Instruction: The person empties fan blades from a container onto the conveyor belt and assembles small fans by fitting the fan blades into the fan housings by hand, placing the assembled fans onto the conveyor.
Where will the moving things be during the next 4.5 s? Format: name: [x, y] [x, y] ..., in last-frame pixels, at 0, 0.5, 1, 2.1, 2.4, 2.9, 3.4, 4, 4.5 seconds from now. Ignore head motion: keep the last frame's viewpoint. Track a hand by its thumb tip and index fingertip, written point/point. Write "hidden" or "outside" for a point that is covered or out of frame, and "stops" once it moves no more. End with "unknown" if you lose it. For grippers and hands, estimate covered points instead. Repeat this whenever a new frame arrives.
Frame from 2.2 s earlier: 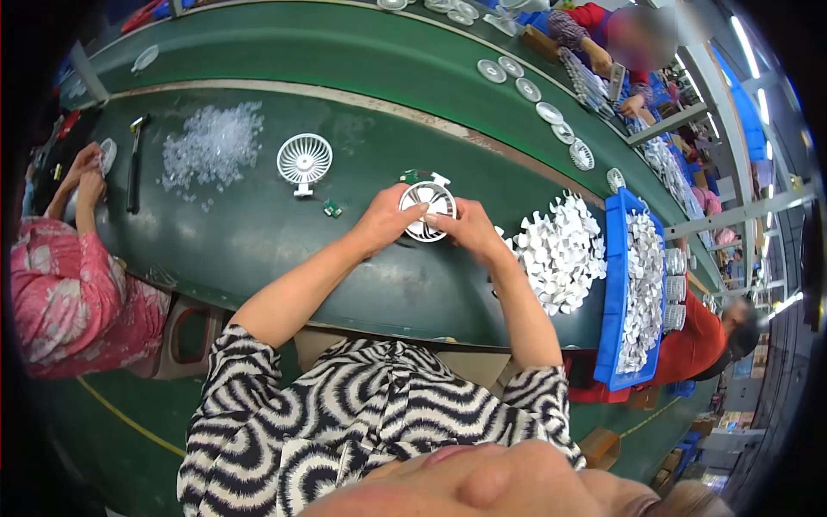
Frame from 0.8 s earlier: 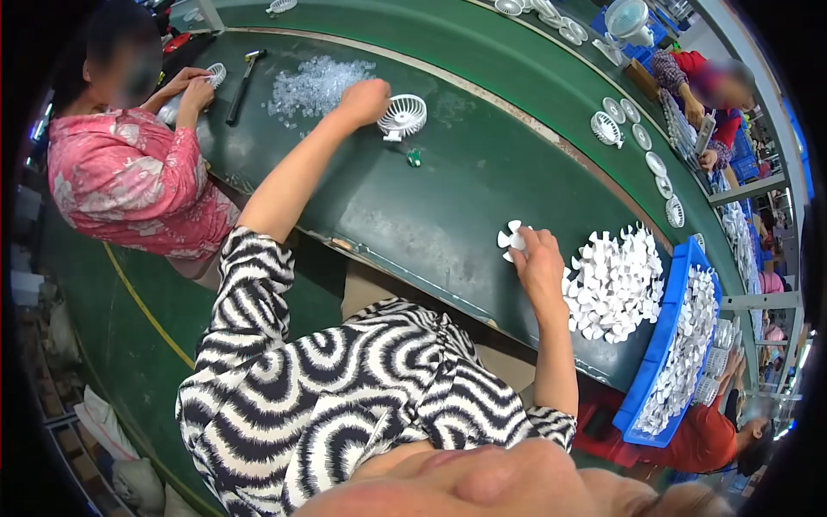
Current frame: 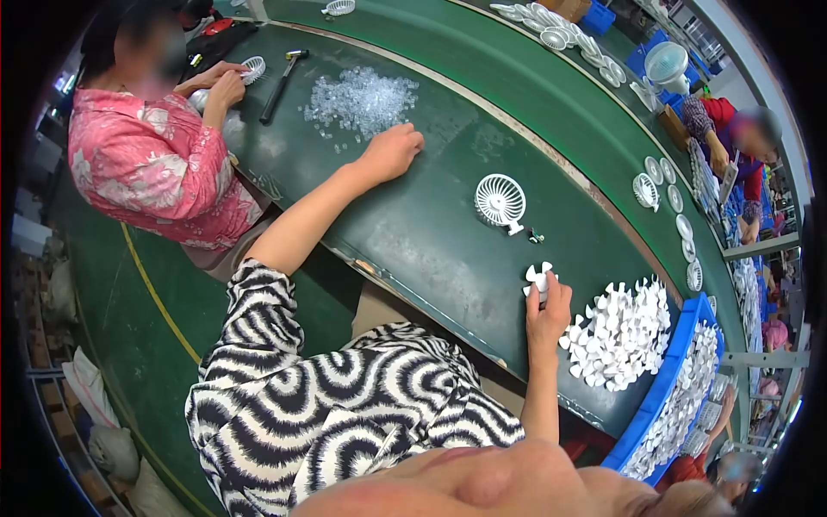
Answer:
white round fan housing: [500, 200] [500, 200] [516, 230] [513, 229] [510, 235] [528, 259] [670, 219] stops
white fan blade: [539, 280] [543, 278] [535, 279] [497, 227] [503, 229] [528, 253] [670, 219] stops
left hand: [412, 146]/[413, 143] [435, 125]/[440, 121] [515, 209]/[511, 202] [535, 234]/[531, 231] [531, 243]/[534, 226] [529, 266]/[536, 251] [520, 215]/[522, 204] [520, 224]/[522, 216] [521, 222]/[521, 216]
right hand: [535, 290]/[549, 275] [537, 289]/[552, 275] [541, 287]/[554, 275] [523, 245]/[538, 228] [551, 252]/[562, 220] [530, 280]/[538, 266] [639, 227]/[643, 230] [582, 277]/[598, 261] [567, 345]/[583, 325]

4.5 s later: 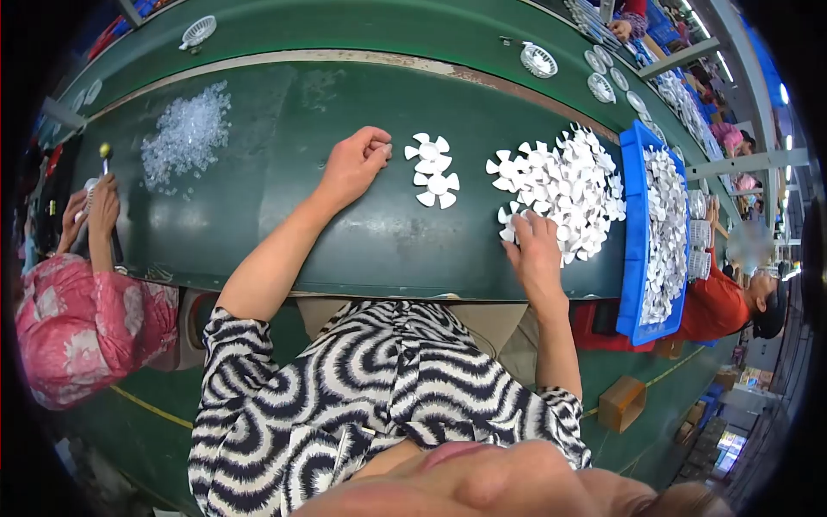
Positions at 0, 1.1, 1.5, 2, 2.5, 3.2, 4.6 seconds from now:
white round fan housing: [199, 31] [199, 31] [199, 31] [254, 7] [310, 7] [386, 149] [411, 156]
white fan blade: [437, 189] [415, 199] [416, 193] [412, 196] [412, 192] [440, 197] [417, 154]
left hand: [387, 150]/[386, 142] [387, 153]/[386, 145] [428, 144]/[427, 120] [255, 14]/[246, 4] [292, 24]/[293, 22] [377, 126]/[372, 118] [412, 159]/[405, 141]
right hand: [510, 244]/[515, 216] [430, 184]/[416, 166] [426, 196]/[421, 178] [409, 218]/[410, 192] [410, 218]/[411, 189] [425, 219]/[436, 202] [429, 169]/[441, 141]

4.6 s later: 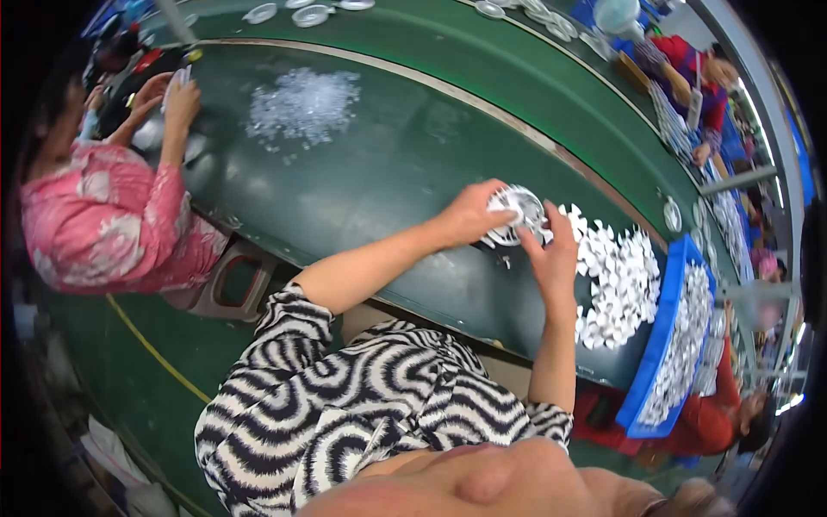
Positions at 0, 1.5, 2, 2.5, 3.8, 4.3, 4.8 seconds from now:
white round fan housing: [516, 213] [667, 185] stops
white round fan housing: [311, 16] [311, 16] [311, 16] [454, 50] [507, 226] [506, 228] [500, 203]
white fan blade: [513, 212] [667, 185] stops
white fan blade: hidden [489, 216] [502, 230] [493, 230] [485, 216] [500, 224] [496, 202]
white fan blade: hidden [545, 225] [545, 225] [545, 225] [545, 225] [545, 225] [528, 222]
left hand: [515, 216]/[511, 198] [509, 182]/[507, 167] [376, 30]/[374, 24] [416, 52]/[426, 50] [510, 223]/[509, 221] [510, 227]/[509, 211] [502, 202]/[500, 186]
right hand: [524, 230]/[542, 210] [496, 228]/[510, 213] [500, 228]/[512, 211] [502, 223]/[516, 208] [502, 240]/[516, 230] [513, 237]/[519, 229] [519, 211]/[521, 214]

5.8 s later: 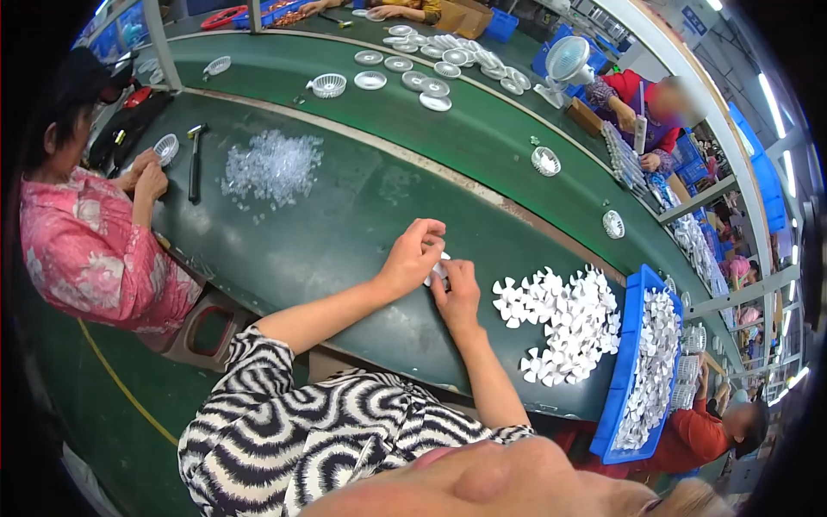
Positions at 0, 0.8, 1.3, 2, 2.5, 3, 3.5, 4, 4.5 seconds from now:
white round fan housing: [328, 85] [361, 98] [432, 228] [414, 227] stops
white fan blade: [438, 269] [444, 264] [447, 270] [456, 268] [452, 265] [451, 265] [449, 264] [446, 272] [454, 272]
left hand: [439, 243]/[439, 226] [358, 102]/[361, 98] [425, 241]/[430, 229] [355, 305]/[362, 286] [363, 330]/[372, 311] [363, 329]/[364, 311] [361, 322]/[365, 302] [356, 367]/[382, 346] [338, 347]/[373, 339]
right hand: [434, 276]/[442, 263] [440, 273]/[450, 261] [441, 277]/[453, 268] [453, 272]/[460, 270] [451, 270]/[458, 261] [449, 268]/[456, 258] [449, 268]/[455, 258] [448, 277]/[454, 264] [450, 279]/[458, 265]

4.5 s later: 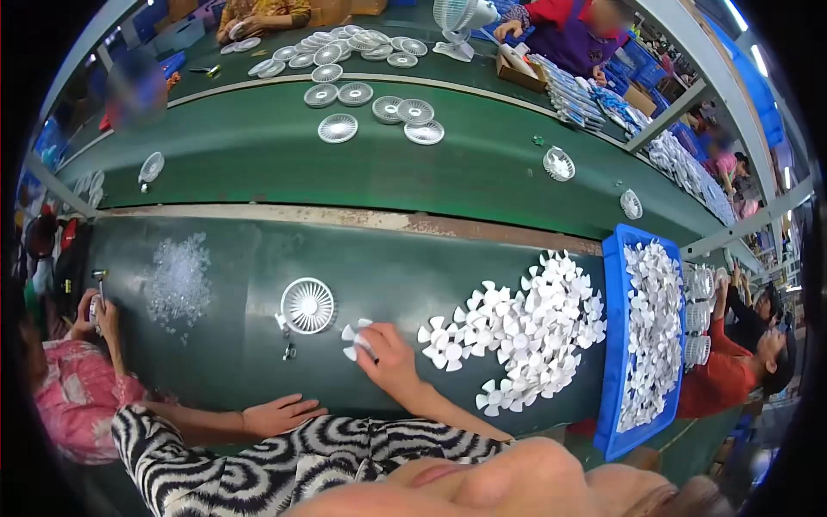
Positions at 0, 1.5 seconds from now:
white round fan housing: [306, 305] [340, 314]
white fan blade: [360, 340] [347, 359]
left hand: [291, 431]/[318, 416] [325, 303]/[337, 305]
right hand: [359, 349]/[362, 333] [350, 372]/[353, 351]

